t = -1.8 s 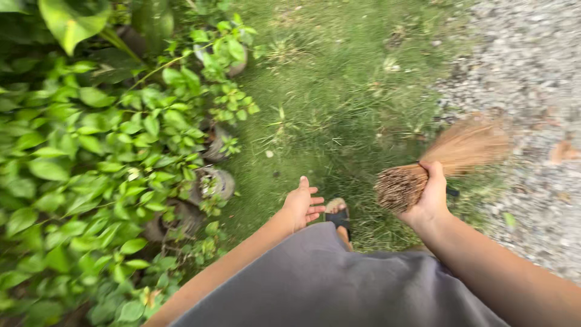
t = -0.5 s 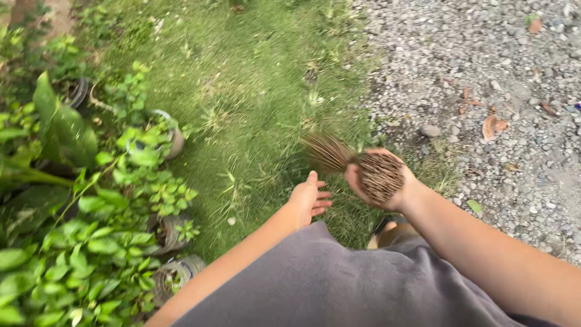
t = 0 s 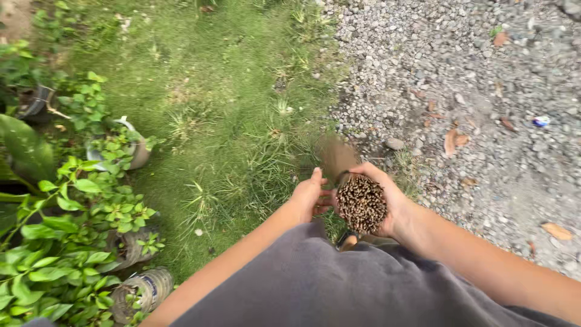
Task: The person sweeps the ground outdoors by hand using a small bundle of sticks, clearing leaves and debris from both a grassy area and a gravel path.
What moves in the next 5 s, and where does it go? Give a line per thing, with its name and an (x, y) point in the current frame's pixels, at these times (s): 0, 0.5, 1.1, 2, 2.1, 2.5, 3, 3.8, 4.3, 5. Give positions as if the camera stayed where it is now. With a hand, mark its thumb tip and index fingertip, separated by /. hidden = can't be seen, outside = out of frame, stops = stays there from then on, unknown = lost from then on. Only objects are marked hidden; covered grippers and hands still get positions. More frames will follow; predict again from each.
stick broom: (350, 182) (398, 153) (291, 98) (349, 67) (398, 61) (371, 3) (392, 19) outside outside outside
left hand: (318, 170)/(330, 181) (306, 156)/(319, 168) (241, 110)/(257, 124) (272, 76)/(287, 93) (285, 70)/(300, 86) (310, 37)/(325, 54) (294, 24)/(307, 44) (234, 2)/(250, 18) outside/(239, 1) outside
right hand: (355, 168)/(343, 181) (412, 136)/(395, 132) (310, 89)/(297, 95) (380, 67)/(363, 61) (420, 50)/(408, 36) outside/(364, 4) (417, 8)/(399, 7) outside outside outside

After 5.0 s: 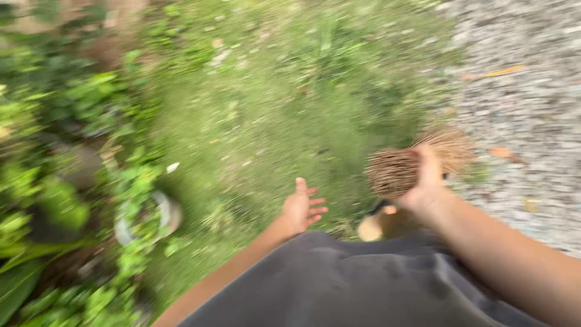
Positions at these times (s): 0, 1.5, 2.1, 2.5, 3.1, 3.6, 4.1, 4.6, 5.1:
stick broom: (418, 163) (163, 144) (146, 120) (287, 109) (413, 96) (468, 44) (538, 3) outside outside
left hand: (299, 180)/(319, 189) (138, 159)/(162, 161) (169, 129)/(191, 139) (205, 107)/(225, 120) (350, 71)/(360, 94) (415, 19)/(422, 48) outside/(450, 9) outside outside
right hand: (411, 147)/(392, 148) (162, 131)/(156, 140) (149, 105)/(144, 117) (295, 91)/(281, 86) (435, 85)/(419, 93) (494, 36)/(476, 40) outside/(529, 0) outside/(542, 4) outside

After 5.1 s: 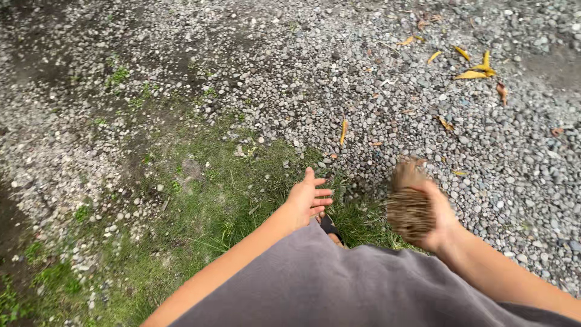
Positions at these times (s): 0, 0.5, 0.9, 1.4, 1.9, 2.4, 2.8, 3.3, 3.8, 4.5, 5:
stick broom: (409, 200) (325, 177) (402, 161) (321, 166) (422, 99) (392, 99) (378, 56) (263, 61) (311, 27) (308, 13) (283, 18)
narrow orange-yellow leaf: (343, 132) (343, 132) (370, 141) (479, 106) stops
left hand: (308, 171)/(325, 181) (274, 184)/(282, 191) (286, 185)/(299, 193) (279, 169)/(285, 180) (314, 120)/(321, 135) (313, 109)/(319, 119) (283, 89)/(296, 102) (229, 86)/(236, 104) (236, 58)/(247, 76) (229, 56)/(240, 72) (267, 38)/(272, 56)
right hand: (420, 186)/(401, 193) (338, 166)/(329, 178) (391, 149)/(380, 152) (329, 151)/(325, 164) (412, 89)/(399, 97) (411, 86)/(396, 90) (374, 41)/(364, 49) (276, 49)/(272, 64) (312, 14)/(306, 26) outside/(303, 2) (291, 8)/(282, 27)

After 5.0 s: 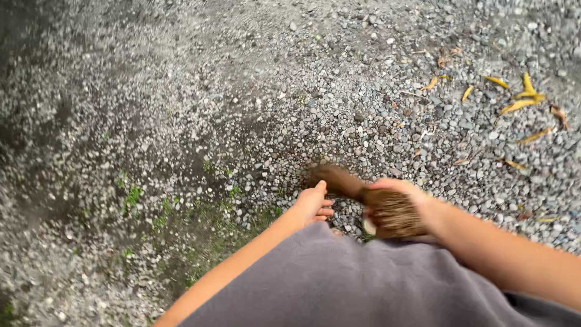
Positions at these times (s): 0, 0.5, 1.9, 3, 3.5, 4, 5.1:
stick broom: (365, 194) (503, 134) (515, 94) (464, 21) (539, 24) (536, 13) (557, 3)
left hand: (323, 183)/(328, 192) (371, 142)/(373, 153) (381, 117)/(382, 128) (384, 54)/(378, 73) (427, 37)/(416, 56) (460, 41)/(447, 60) (470, 47)/(455, 66)
right hand: (374, 182)/(366, 205) (508, 126)/(488, 137) (535, 90)/(522, 91) (467, 16)/(444, 25) (523, 19)/(503, 30) (552, 8)/(529, 22) (572, 0)/(546, 16)

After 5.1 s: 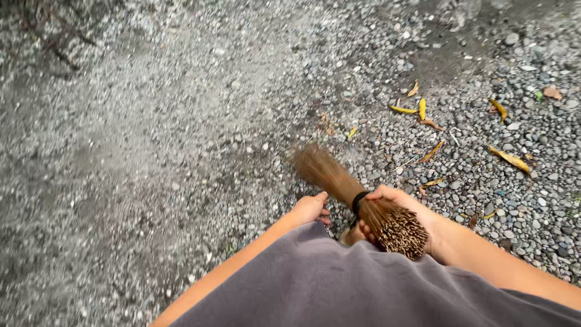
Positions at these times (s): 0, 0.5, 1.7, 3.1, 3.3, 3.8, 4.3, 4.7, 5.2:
stick broom: (360, 201) (446, 152) (262, 111) outside outside outside outside outside outside
left hand: (325, 193)/(326, 203) (329, 165)/(336, 172) (274, 137)/(282, 154) (315, 69)/(320, 86) (339, 50)/(338, 68) outside/(368, 17) outside outside outside
right hand: (369, 196)/(360, 215) (440, 142)/(430, 149) (271, 102)/(262, 120) outside/(415, 9) outside/(386, 1) outside outside outside outside

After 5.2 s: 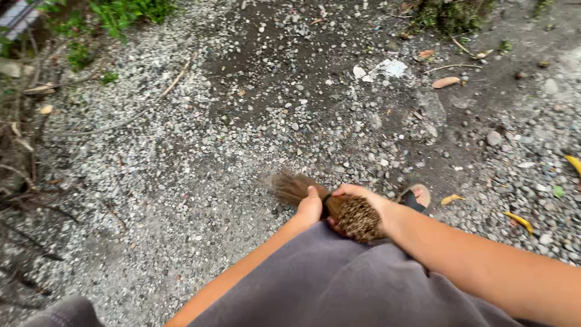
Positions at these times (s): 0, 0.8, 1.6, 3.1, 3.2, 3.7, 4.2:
stick broom: (327, 204) (505, 147) (535, 238) outside outside (558, 323) outside
left hand: (314, 186)/(318, 195) (436, 101)/(433, 125) (536, 113)/(507, 132) (524, 134)/(511, 143) (527, 160)/(513, 169) (570, 215)/(557, 222) outside/(572, 228)
right hand: (338, 191)/(332, 205) (528, 138)/(503, 154) (554, 251)/(533, 228) outside outside/(562, 208) outside/(577, 312) outside

